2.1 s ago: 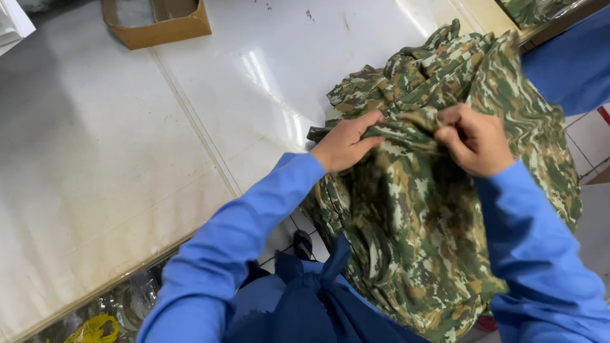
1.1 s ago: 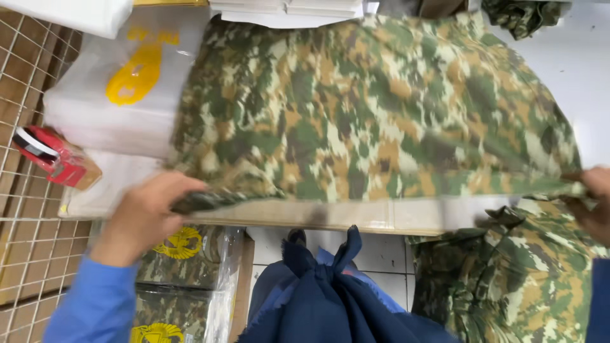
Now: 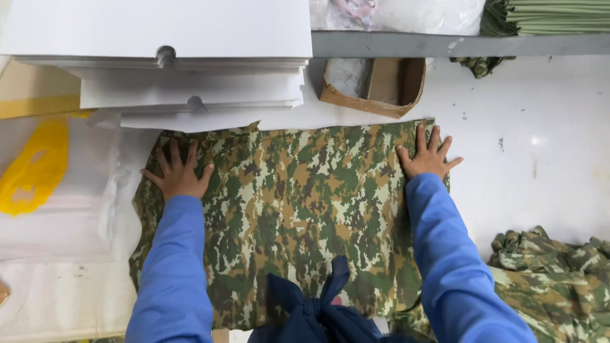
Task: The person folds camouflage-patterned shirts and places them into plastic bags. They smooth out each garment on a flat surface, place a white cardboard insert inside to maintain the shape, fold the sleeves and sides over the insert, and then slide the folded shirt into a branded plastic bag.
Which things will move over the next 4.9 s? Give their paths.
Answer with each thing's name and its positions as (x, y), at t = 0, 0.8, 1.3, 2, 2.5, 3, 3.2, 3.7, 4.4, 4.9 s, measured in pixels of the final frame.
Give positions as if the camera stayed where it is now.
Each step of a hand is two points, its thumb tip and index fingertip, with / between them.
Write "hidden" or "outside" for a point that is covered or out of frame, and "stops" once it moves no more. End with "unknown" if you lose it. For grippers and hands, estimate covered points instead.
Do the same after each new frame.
camouflage T-shirt: (291, 214) (256, 225) (256, 225) (256, 225) (256, 225) (256, 225) (256, 225) (219, 200) (277, 237) (308, 225)
white cardboard insert: hidden hidden hidden (262, 274) (222, 225) (238, 212) (222, 222) (216, 238) stops
left hand: (212, 169)/(197, 146) (198, 245)/(172, 224) (194, 243)/(169, 221) (196, 236)/(213, 224) (155, 210)/(138, 193) (177, 304)/(161, 297) (190, 250)/(175, 237) (186, 212)/(167, 187) (184, 208)/(189, 211) (169, 213)/(177, 212)
right hand: (400, 154)/(420, 134) (291, 94)/(310, 64) unknown

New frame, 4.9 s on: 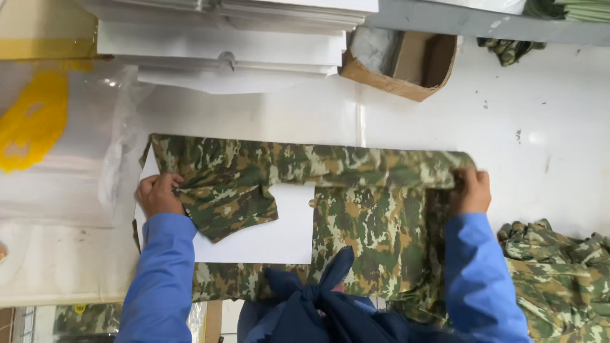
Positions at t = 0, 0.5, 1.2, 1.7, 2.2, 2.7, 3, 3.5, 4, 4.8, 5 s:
camouflage T-shirt: (319, 205) (313, 223) (261, 245) (233, 285) (265, 237) (307, 214) (318, 228) (308, 228) (281, 207) (302, 181) (284, 176)
left hand: (171, 186)/(180, 185) (175, 189)/(177, 187) (203, 300)/(170, 294) (188, 279)/(188, 263) (254, 218)/(239, 184) (275, 238)/(268, 225) (268, 216)/(259, 212) (197, 187)/(180, 182) (187, 195)/(180, 186) (199, 200)/(185, 197) (198, 196)/(185, 192)
right hand: (452, 177)/(455, 165) (399, 161)/(420, 143) (247, 230)/(224, 238) (248, 225)/(228, 232) (382, 252)/(380, 246) (430, 271)/(438, 280) (436, 217)/(445, 216) (351, 202)/(352, 185) (184, 189)/(194, 188) (376, 8)/outside (388, 9)/outside

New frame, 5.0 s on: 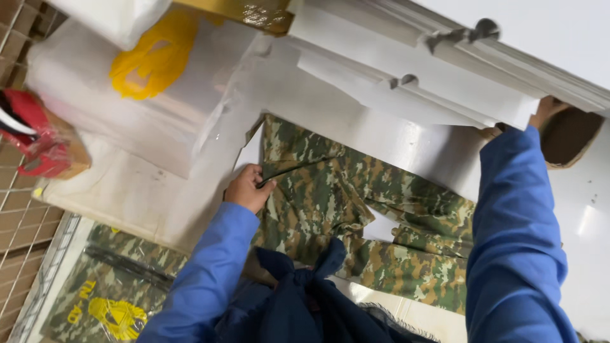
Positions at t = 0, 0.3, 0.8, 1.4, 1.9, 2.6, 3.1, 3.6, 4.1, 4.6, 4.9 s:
camouflage T-shirt: (381, 214) (376, 218) (377, 228) (373, 222) (362, 205) (354, 208) (327, 212) (327, 199) (330, 225) (362, 234) (370, 229)
white cardboard insert: (315, 195) (315, 195) (315, 195) (315, 195) (315, 195) (341, 175) (327, 185) (328, 176) (332, 160) hidden hidden
small clear plastic clip: hidden (442, 139) (260, 178) (260, 176) (247, 163) hidden hidden hidden hidden hidden hidden
left hand: (276, 185)/(262, 176) (275, 186)/(265, 176) (278, 191)/(271, 176) (273, 190)/(266, 174) (323, 224)/(311, 175) (339, 243)/(346, 220) (275, 190)/(287, 165) (294, 143)/(281, 132) (274, 193)/(250, 194) (365, 303)/(377, 287) (343, 267)/(346, 234)
right hand: (542, 80)/(564, 69) (449, 142)/(448, 149) (265, 178)/(267, 175) (272, 173)/(262, 180) (483, 251)/(508, 254) (394, 181)/(406, 163) (385, 154)/(392, 150) (381, 135)/(390, 133) (430, 177)/(430, 162) (461, 258)/(447, 253) (374, 229)/(376, 209)

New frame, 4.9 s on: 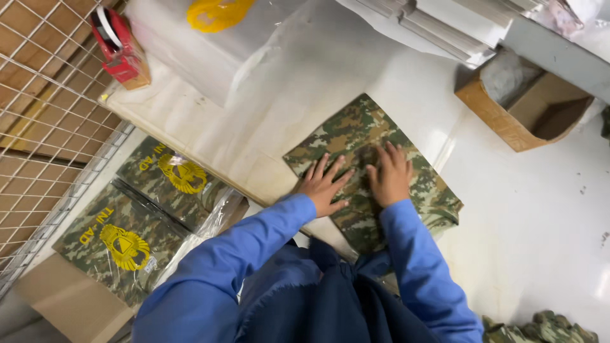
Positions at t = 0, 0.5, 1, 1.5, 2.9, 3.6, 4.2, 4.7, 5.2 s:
camouflage T-shirt: (374, 171) (400, 192) (400, 192) (400, 192) (400, 192) (405, 213) (371, 195) (381, 189) (381, 177)
clear plastic bag with yellow emblem: hidden (216, 19) (253, 20) (292, 61) (307, 72) (327, 84) (341, 80) (341, 81) (332, 86)
left hand: (346, 202)/(352, 173) (232, 53)/(228, 53) (277, 31)/(277, 39) (325, 82)/(320, 83) (298, 105)/(301, 105) (324, 136)/(338, 129) (301, 148)/(297, 126) (302, 145)/(287, 139) (310, 158)/(301, 160)
right hand: (378, 175)/(381, 155) (372, 187)/(376, 162) (306, 137)/(335, 114) (319, 126)/(323, 133) (316, 128)/(318, 132) (443, 174)/(444, 171) (417, 155)/(418, 157) (314, 178)/(312, 158) (320, 164)/(327, 158)

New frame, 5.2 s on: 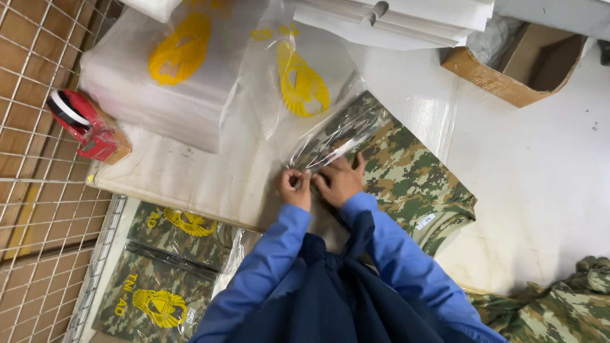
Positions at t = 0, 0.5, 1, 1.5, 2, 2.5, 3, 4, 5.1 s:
camouflage T-shirt: (386, 176) (341, 178) (341, 178) (344, 157) (324, 192) (173, 253) (170, 222) hidden hidden
clear plastic bag with yellow emblem: (310, 95) (341, 81) (342, 181) (345, 166) (327, 196) (182, 251) (178, 219) hidden hidden
camouflage T-shirt: hidden hidden hidden hidden hidden hidden hidden outside (428, 211)
left hand: (309, 174)/(301, 179) (297, 113)/(295, 118) (290, 265)/(285, 268) (288, 263)/(289, 248) (305, 275)/(298, 270) (219, 304)/(212, 305) (213, 247)/(201, 232) (328, 254)/(322, 232) unknown
right hand: (321, 178)/(325, 168) (397, 134)/(406, 137) (397, 275)/(397, 274) (409, 268)/(400, 240) (379, 238)/(382, 216) (223, 236)/(218, 217) (227, 222)/(220, 207) outside outside

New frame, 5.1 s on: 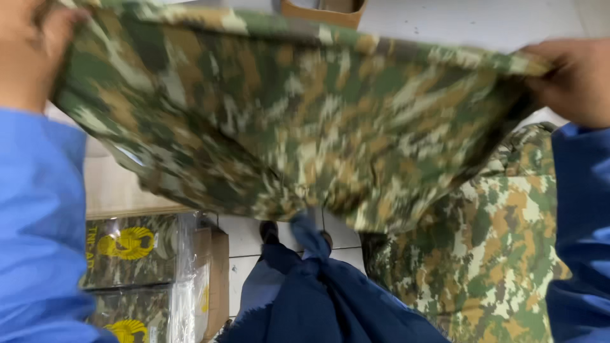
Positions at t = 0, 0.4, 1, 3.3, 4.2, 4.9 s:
camouflage T-shirt: (295, 119) (267, 116) (271, 146) (251, 114) stops
white cardboard insert: hidden hidden hidden outside hidden (218, 147)
right hand: (523, 81)/(504, 72) (478, 179)/(471, 159) (334, 198)/(339, 178) outside unknown

